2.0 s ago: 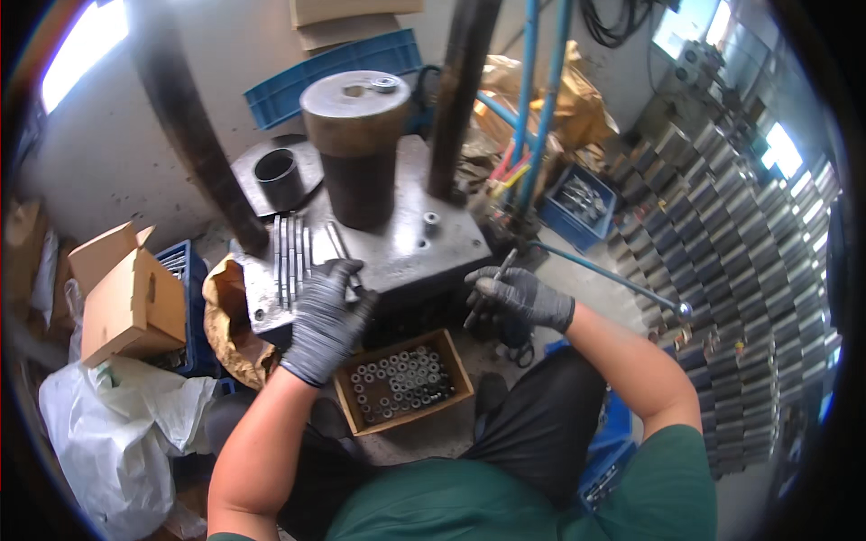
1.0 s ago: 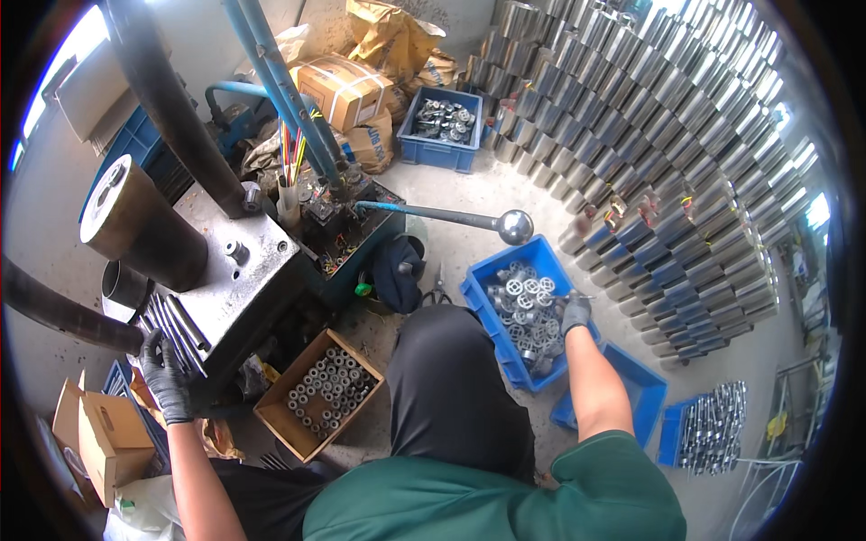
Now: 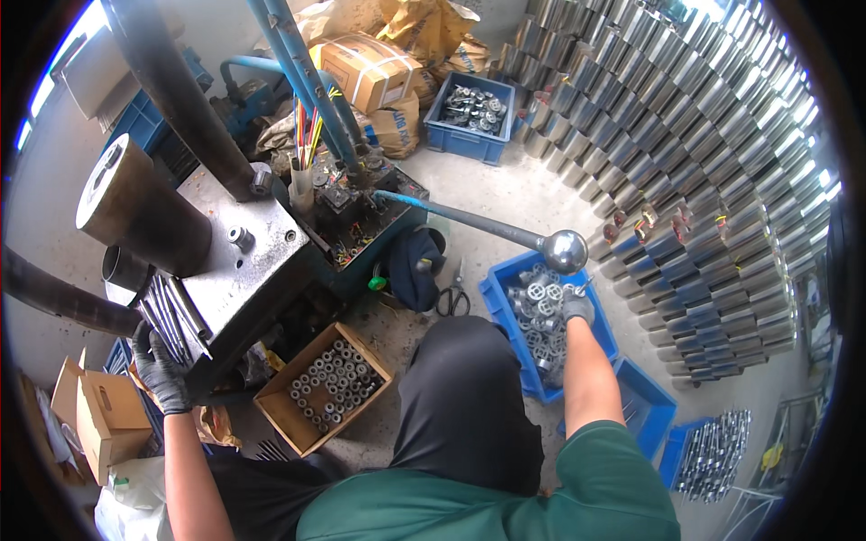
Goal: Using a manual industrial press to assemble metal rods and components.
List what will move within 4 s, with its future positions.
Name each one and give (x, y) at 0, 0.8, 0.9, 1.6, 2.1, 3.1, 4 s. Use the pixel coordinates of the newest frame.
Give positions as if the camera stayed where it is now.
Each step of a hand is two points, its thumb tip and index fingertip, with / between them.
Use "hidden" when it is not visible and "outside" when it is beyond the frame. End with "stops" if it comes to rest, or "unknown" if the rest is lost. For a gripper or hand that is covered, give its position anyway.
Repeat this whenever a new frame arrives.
steel shaft: (578, 291) (574, 293) (573, 292) (593, 314) (542, 327) (280, 332) (230, 318)
round spoked metal housing: hidden hidden hidden (561, 324) (456, 350) (326, 361) hidden
steel sleeve tube: (189, 307) (189, 307) (189, 307) (189, 307) (189, 307) (189, 307) (203, 259)
press lever with ball knob: (480, 223) (480, 223) (480, 223) (480, 223) (480, 223) (429, 200) (424, 205)
left hand: (151, 331)/(148, 321) (150, 333)/(145, 324) (150, 333)/(145, 324) (152, 328)/(146, 317) (272, 377)/(264, 342) (304, 334)/(307, 334) (239, 314)/(234, 305)
right hand: (566, 284)/(573, 299) (563, 290)/(567, 298) (562, 289)/(566, 298) (574, 309)/(569, 309) (451, 325)/(445, 256) (520, 212)/(502, 182) (497, 221)/(487, 204)

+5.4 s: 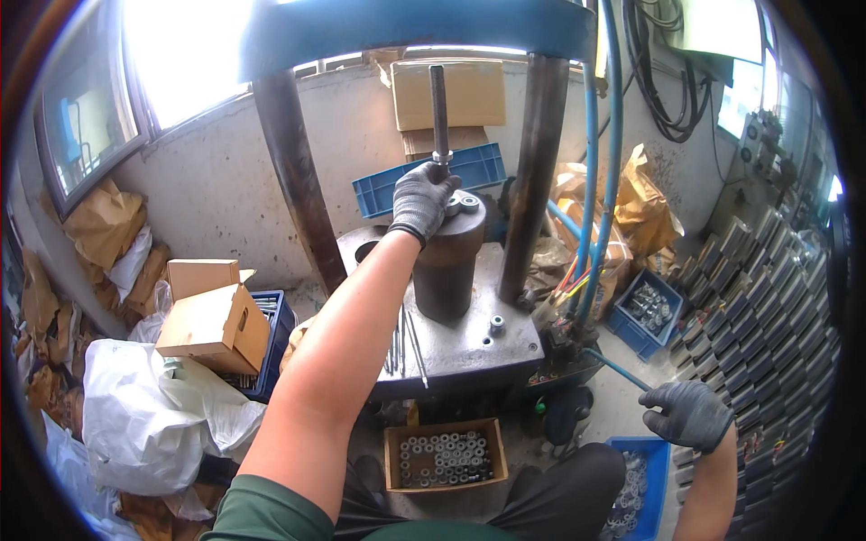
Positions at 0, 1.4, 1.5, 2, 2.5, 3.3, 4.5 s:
steel sleeve tube: (440, 110) (448, 112) (449, 114) (447, 119) (446, 117) (445, 125) (446, 129)
press lever with ball knob: (629, 376) (624, 399) (626, 400) (649, 337) (628, 396) stops
left hand: (456, 179)/(447, 177) (461, 172)/(453, 172) (462, 173)/(453, 172) (465, 168)/(448, 166) (445, 157)/(450, 161) (448, 164)/(452, 171) (448, 168)/(451, 173)
right hand: (648, 418)/(648, 401) (639, 456)/(644, 452) (642, 456)/(645, 451) (711, 276)/(708, 263) (645, 461)/(643, 453) (646, 451)/(645, 439) (650, 447)/(645, 436)

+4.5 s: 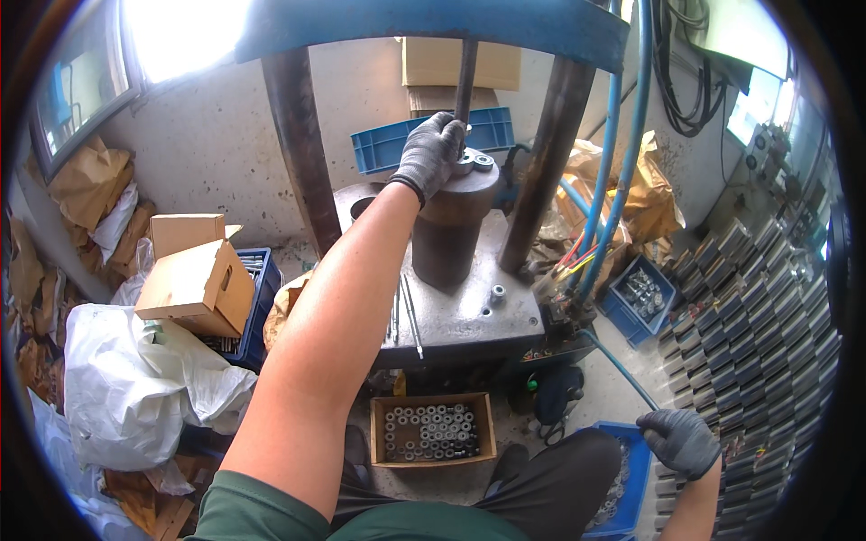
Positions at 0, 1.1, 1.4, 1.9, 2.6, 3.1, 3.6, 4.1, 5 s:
round spoked metal housing: (461, 164) (454, 163) (454, 163) (454, 163) (454, 163) (454, 163) hidden hidden (474, 148)
steel sleeve tube: (465, 81) (463, 80) (463, 80) (463, 80) (463, 80) (463, 80) (455, 82) (462, 83) (402, 85)
press lever with ball knob: (626, 379) (649, 300) (647, 303) (651, 307) (662, 375) stops
small metal bushing: (498, 289) (498, 289) (498, 289) (510, 310) (528, 341) (518, 338) (501, 322) (499, 197) (485, 162)
left hand: (461, 124)/(463, 131) (423, 117)/(430, 112) (445, 124)/(440, 105) (494, 299)/(497, 286) (520, 333)/(526, 318) (469, 224)/(468, 204) (468, 131)/(456, 133) (468, 129)/(456, 131) (449, 108)/(451, 118)
right hand: (646, 437)/(642, 425) (690, 214)/(689, 213) (690, 224)/(686, 214) (689, 241)/(683, 224) (620, 373)/(616, 350) (512, 348)/(518, 335) (497, 332)/(500, 319) (494, 209)/(498, 194) (470, 166)/(479, 147)

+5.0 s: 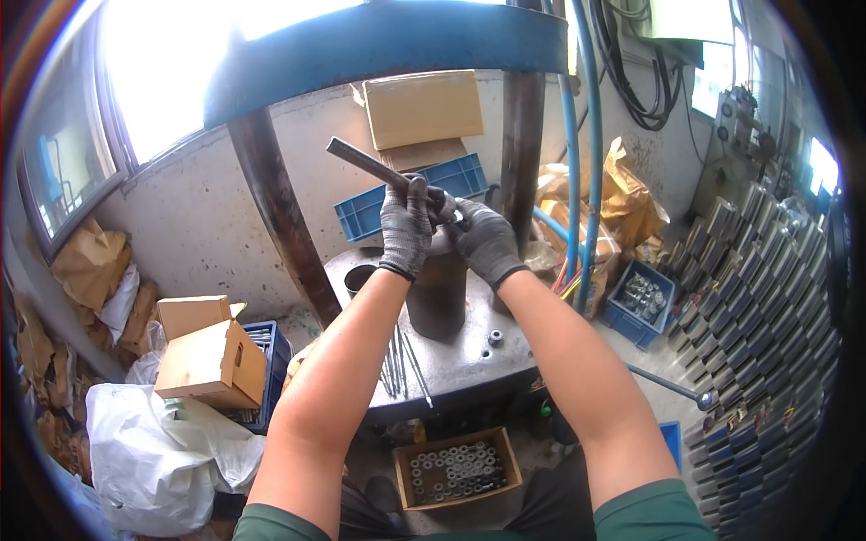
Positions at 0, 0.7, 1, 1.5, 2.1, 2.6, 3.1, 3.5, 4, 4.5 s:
steel shaft: (429, 199) (451, 185) stops
steel sleeve tube: (368, 164) (449, 118) (444, 118) stops
press lever with ball knob: (659, 380) (644, 372) (638, 369) (633, 380) (633, 383) (642, 330) (634, 383) stops
left hand: (416, 174)/(420, 181) (461, 161)/(451, 162) (459, 158)/(449, 158) (458, 159)/(447, 160) (460, 154)/(446, 161) (456, 156)/(445, 161) stops
right hand: (446, 222)/(452, 202) (606, 354)/(593, 350) (671, 397)/(667, 386) (657, 434)/(658, 426) (655, 437)/(651, 426) (674, 263)/(676, 239) (660, 439)/(656, 430) (657, 429)/(655, 415) (655, 445)/(652, 438) (660, 431)/(656, 422)

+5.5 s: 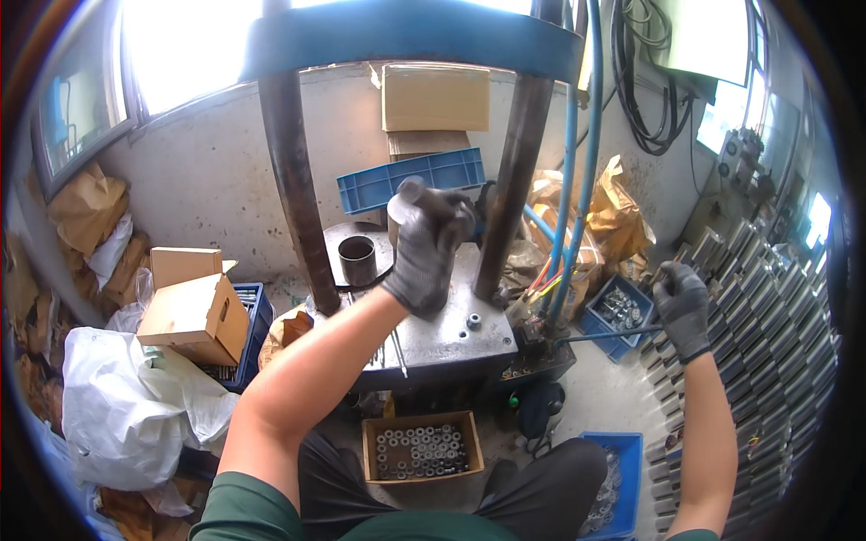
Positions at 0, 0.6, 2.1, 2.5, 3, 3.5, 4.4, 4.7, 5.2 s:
steel shaft: (444, 212) (430, 358) (636, 479) outside hidden hidden hidden hidden hidden
round spoked metal housing: (460, 220) (451, 395) (606, 499) outside hidden hidden hidden hidden hidden
steel sleeve tube: (421, 197) (407, 334) stops
press lever with ball knob: (617, 334) (595, 361) (615, 372) stops
small metal bushing: hidden (459, 411) (596, 505) hidden hidden hidden hidden hidden hidden
steel shaft: hidden (390, 328) (390, 328) (390, 328) (390, 328) (390, 328) (383, 336) (384, 308) (454, 338)
left hand: (464, 215)/(458, 198) (442, 361)/(439, 368) (421, 436)/(436, 430) (417, 458)/(428, 454) (426, 457)/(445, 458) (412, 387)/(419, 369) (378, 310)/(380, 302) (390, 319)/(389, 309) (447, 377)/(445, 368)
right hand: (660, 282)/(661, 268) (628, 362)/(627, 353) (644, 482)/(610, 474) outside (604, 529)/(603, 527) (559, 416)/(547, 408) (474, 328)/(480, 326) (482, 324)/(483, 316) (496, 322)/(493, 308)

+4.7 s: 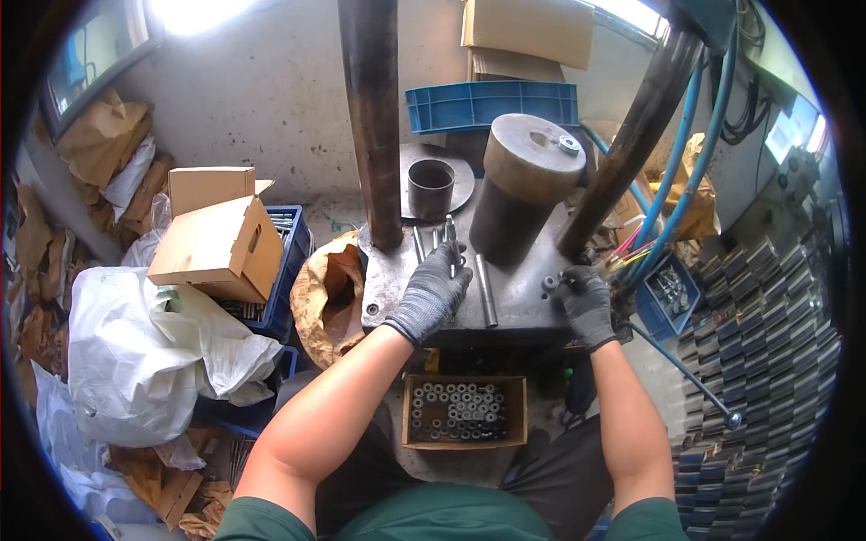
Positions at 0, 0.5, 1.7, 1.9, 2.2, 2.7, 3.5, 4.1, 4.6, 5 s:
steel shaft: (451, 249) (534, 299) (546, 334) (547, 334) (549, 331) (547, 320) (587, 296) (646, 436) (638, 502) (636, 482)
small metal bushing: (551, 283) (575, 284) (548, 324) (549, 324) (550, 325) (530, 327) hidden hidden hidden hidden
left hand: (463, 265)/(461, 253) (526, 347)/(522, 334) (529, 374)/(523, 358) (531, 375)/(526, 361) (535, 375)/(527, 359) (510, 351)/(510, 325) (454, 327)/(450, 314) (433, 277)/(439, 252) (423, 258)/(425, 247) (418, 254)/(416, 242)
right hand: (558, 285)/(560, 276) (586, 290)/(582, 272) (560, 315)/(538, 318) (559, 315)/(537, 323) (562, 315)/(539, 320) (535, 325)/(523, 317) (581, 292)/(578, 285) (648, 428)/(637, 431) (648, 493)/(641, 494) (634, 482)/(640, 483)

